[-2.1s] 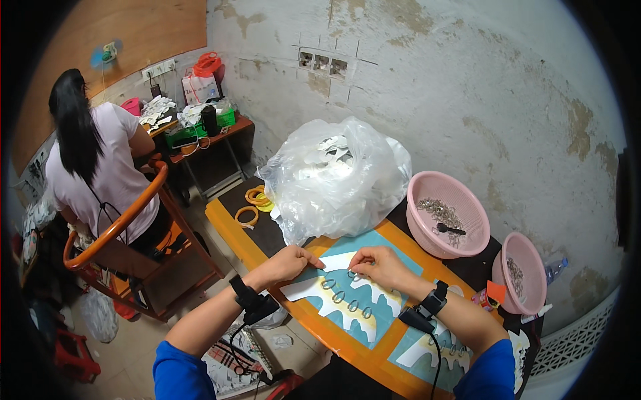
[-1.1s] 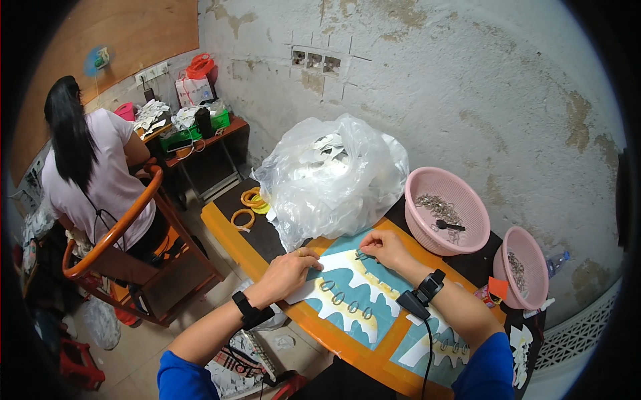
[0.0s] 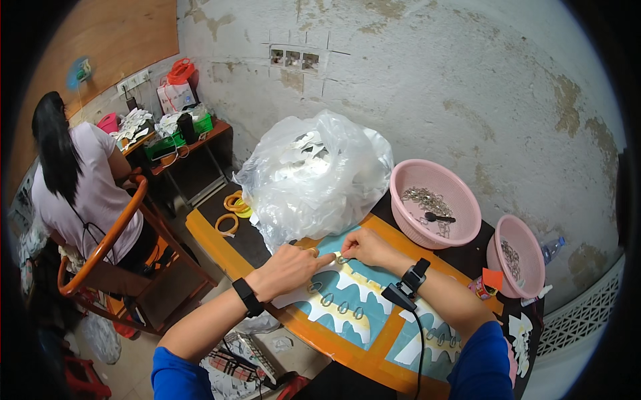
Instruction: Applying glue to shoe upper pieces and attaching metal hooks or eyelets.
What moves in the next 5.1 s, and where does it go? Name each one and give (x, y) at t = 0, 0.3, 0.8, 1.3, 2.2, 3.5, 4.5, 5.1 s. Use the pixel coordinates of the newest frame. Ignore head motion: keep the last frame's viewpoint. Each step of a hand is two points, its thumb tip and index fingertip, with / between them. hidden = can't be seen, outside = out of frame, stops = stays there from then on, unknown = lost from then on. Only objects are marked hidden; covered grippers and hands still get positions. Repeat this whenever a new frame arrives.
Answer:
left hand: (312, 265)/(330, 255) (320, 264)/(336, 256) (321, 265)/(338, 257) (321, 264)/(337, 256) (322, 251)/(335, 239) (330, 299)/(339, 289) (330, 303)/(348, 278) (329, 301)/(347, 279)
right hand: (344, 255)/(346, 252) (344, 255)/(345, 253) (344, 255)/(346, 253) (347, 256)/(348, 250) (346, 245)/(343, 241) (353, 265)/(355, 265) stops

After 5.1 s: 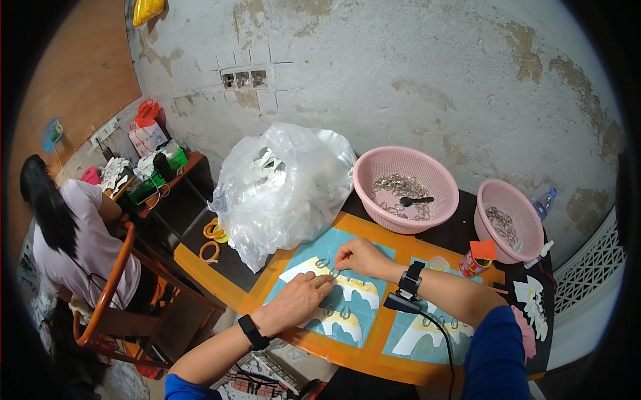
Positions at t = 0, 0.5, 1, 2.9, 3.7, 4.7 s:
small black spoon: (415, 200) (415, 200) (415, 200) (415, 200) hidden (400, 184)
left hand: (318, 306)/(331, 281) (317, 290)/(330, 283) (319, 285)/(329, 275) (395, 355)/(400, 341) stops
right hand: (338, 268)/(341, 264) (338, 267)/(338, 258) (350, 255)/(351, 251) (511, 209)/(508, 208) (410, 219)/(398, 210) (405, 215)/(398, 213)

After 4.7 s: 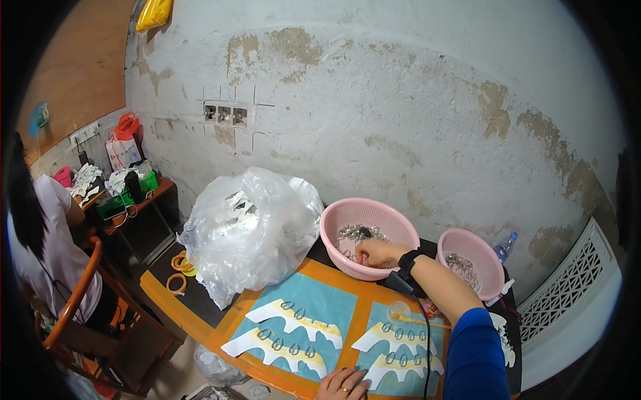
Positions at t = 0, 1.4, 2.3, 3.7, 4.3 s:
oval metal hook: hidden (331, 363) (318, 320) stops
left hand: (364, 393)/(368, 381) (308, 359)/(301, 350) (312, 357)/(310, 342) (318, 349)/(314, 331) (316, 347)/(311, 335)
right hand: (368, 262)/(361, 260) (331, 352)/(327, 352) (316, 313)/(317, 311) stops

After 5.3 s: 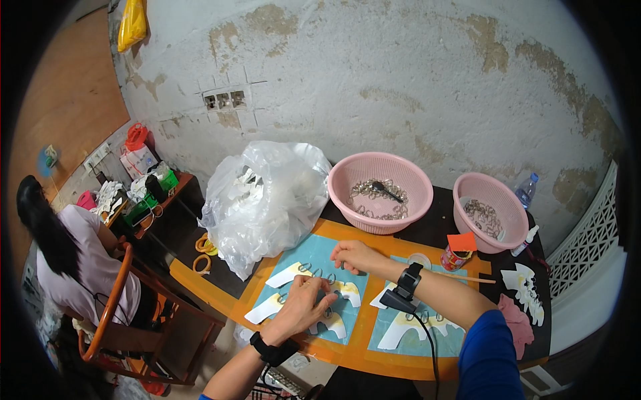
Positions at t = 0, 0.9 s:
left hand: (336, 299)/(327, 289) (326, 279)/(320, 271)
right hand: (337, 260)/(333, 259) (331, 286)/(325, 275)

